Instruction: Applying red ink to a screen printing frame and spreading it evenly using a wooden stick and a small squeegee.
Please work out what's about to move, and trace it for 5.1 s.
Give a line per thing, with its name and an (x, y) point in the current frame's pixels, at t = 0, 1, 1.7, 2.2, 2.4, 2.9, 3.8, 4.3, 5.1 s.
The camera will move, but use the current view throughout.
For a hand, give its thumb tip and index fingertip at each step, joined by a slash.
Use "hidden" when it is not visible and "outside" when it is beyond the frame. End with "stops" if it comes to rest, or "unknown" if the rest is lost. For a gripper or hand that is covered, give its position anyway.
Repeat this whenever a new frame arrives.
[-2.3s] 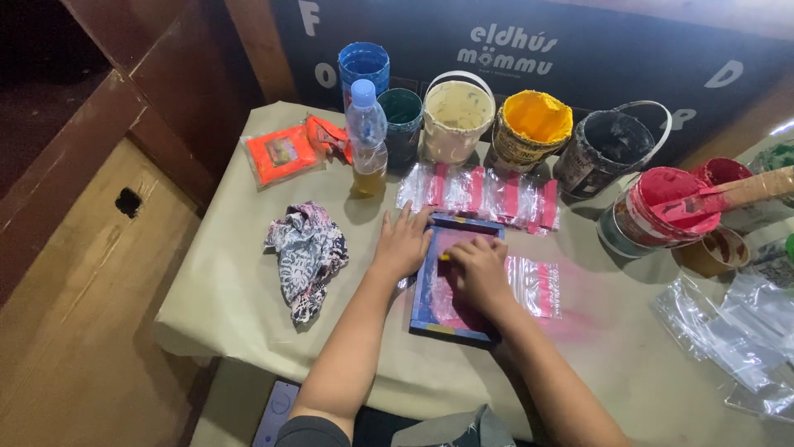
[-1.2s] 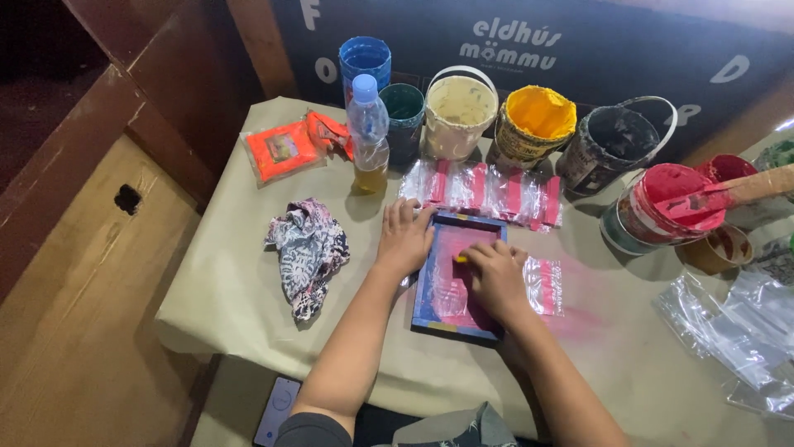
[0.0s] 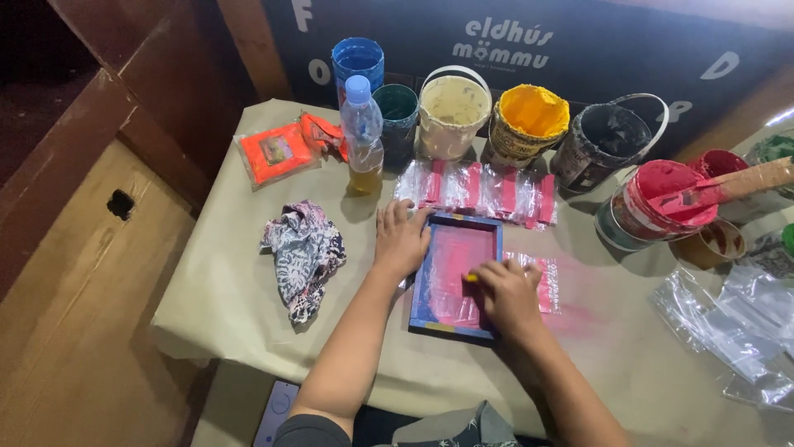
small yellow squeegee: (471, 278) (481, 244) (450, 310) (464, 249) (456, 261) (462, 306) (467, 313) (463, 244) (455, 321)
right hand: (481, 287)/(471, 275) (490, 248)/(483, 244) (454, 321)/(448, 313) (472, 258)/(467, 247) (460, 268)/(456, 260) (477, 318)/(469, 309) (477, 321)/(467, 311) (469, 249)/(461, 243) (465, 328)/(455, 316)

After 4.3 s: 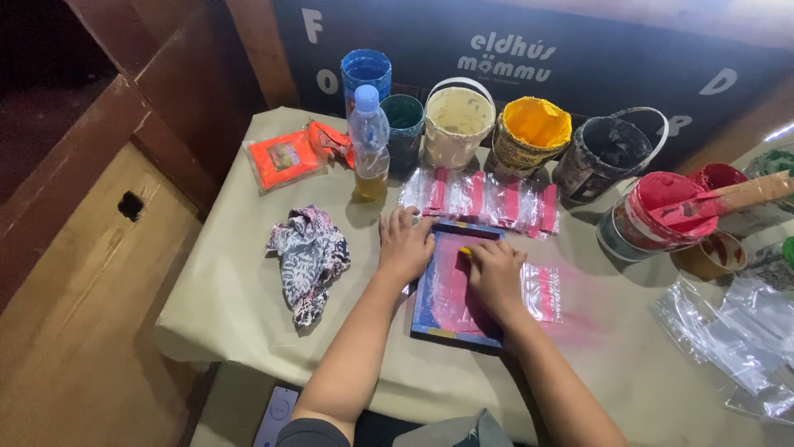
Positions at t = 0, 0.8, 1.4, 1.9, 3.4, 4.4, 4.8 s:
small yellow squeegee: (466, 252) (460, 328) (473, 276) (475, 318) (467, 311) (468, 336) (468, 336)
left hand: (431, 238)/(434, 223) (432, 235)/(436, 221) (430, 238)/(434, 224) (432, 237)/(437, 222) (433, 238)/(436, 223) (434, 247)/(415, 250) (436, 260)/(416, 269)
right hand: (472, 257)/(465, 251) (468, 335)/(458, 324) (482, 284)/(471, 274) (486, 324)/(471, 317) (480, 318)/(466, 303) (548, 270)/(543, 262) (528, 281)/(527, 274)

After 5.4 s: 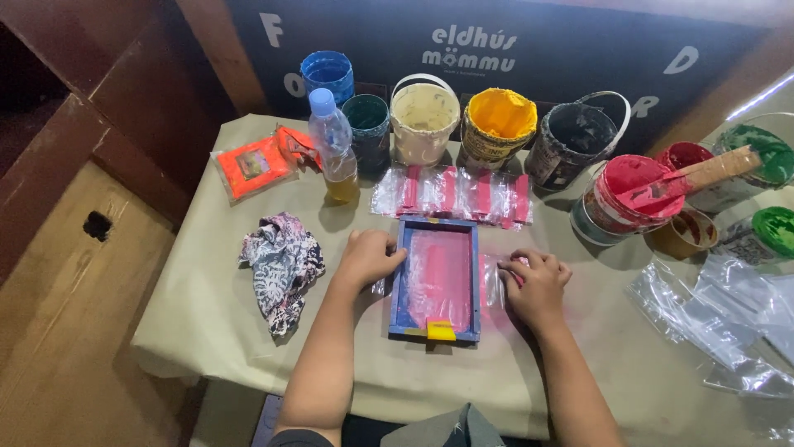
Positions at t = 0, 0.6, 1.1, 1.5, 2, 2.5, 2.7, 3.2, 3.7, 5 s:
blue screen printing frame: (435, 279) (436, 276) (435, 276) (435, 276) (435, 277) (435, 277) (435, 277) (427, 278) (402, 278) (422, 280)
strip of clear plastic bags with red print: (493, 279) (491, 279) (490, 280) (489, 280) (489, 280) (489, 280) (489, 280) (488, 281) (492, 285) (513, 285)
left hand: (408, 251)/(392, 264) (409, 251)/(391, 265) (408, 250)/(392, 266) (407, 250)/(391, 266) (406, 249)/(391, 265) (406, 251)/(392, 266) (405, 251)/(392, 264) (400, 249)/(384, 263) (380, 250)/(360, 268) (399, 247)/(375, 266)
right hand: (504, 271)/(502, 268) (503, 272)/(503, 268) (502, 273)/(502, 268) (503, 273)/(503, 268) (503, 273)/(503, 268) (503, 273)/(503, 268) (503, 273)/(503, 268) (506, 274)/(505, 270) (527, 281)/(525, 276) (488, 287)/(477, 278)

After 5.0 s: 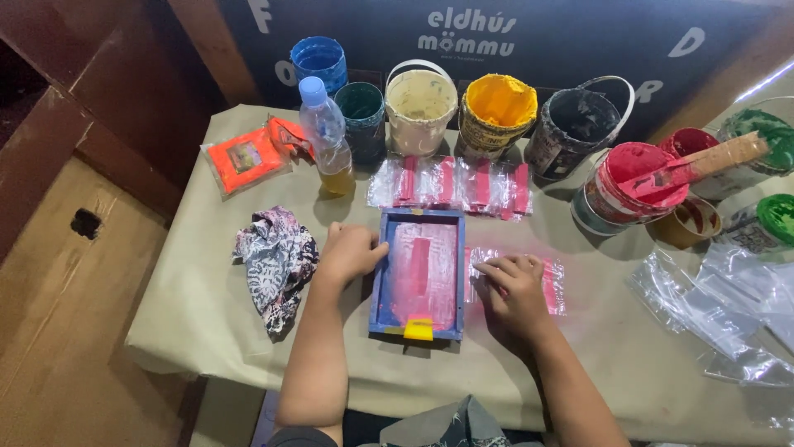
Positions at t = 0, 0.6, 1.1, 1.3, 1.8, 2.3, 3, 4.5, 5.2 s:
small yellow squeegee: (418, 329) (418, 329) (418, 329) (418, 329) (418, 329) (418, 329) (368, 338) (398, 241) (403, 292)
left hand: (394, 240)/(371, 261) (394, 242)/(370, 260) (395, 241)/(373, 260) (394, 241)/(373, 260) (393, 241)/(372, 259) (395, 243)/(374, 258) (406, 222)/(407, 201) (391, 222)/(405, 214) (388, 224)/(402, 215)
right hand: (486, 280)/(475, 270) (476, 288)/(463, 276) (479, 287)/(466, 274) (480, 286)/(466, 274) (479, 287)/(465, 274) (476, 286)/(465, 274) (411, 339)/(411, 323) (428, 240)/(421, 236) (444, 289)/(430, 280)

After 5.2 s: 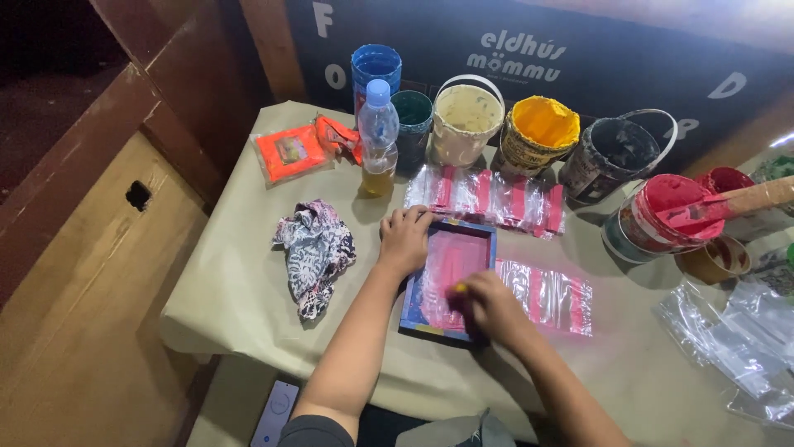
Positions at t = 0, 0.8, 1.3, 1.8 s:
small yellow squeegee: (460, 289) (454, 315) (447, 306) (468, 251)
right hand: (470, 300)/(457, 289) (467, 327)/(456, 311) (451, 317)/(444, 302) (471, 256)/(471, 254)

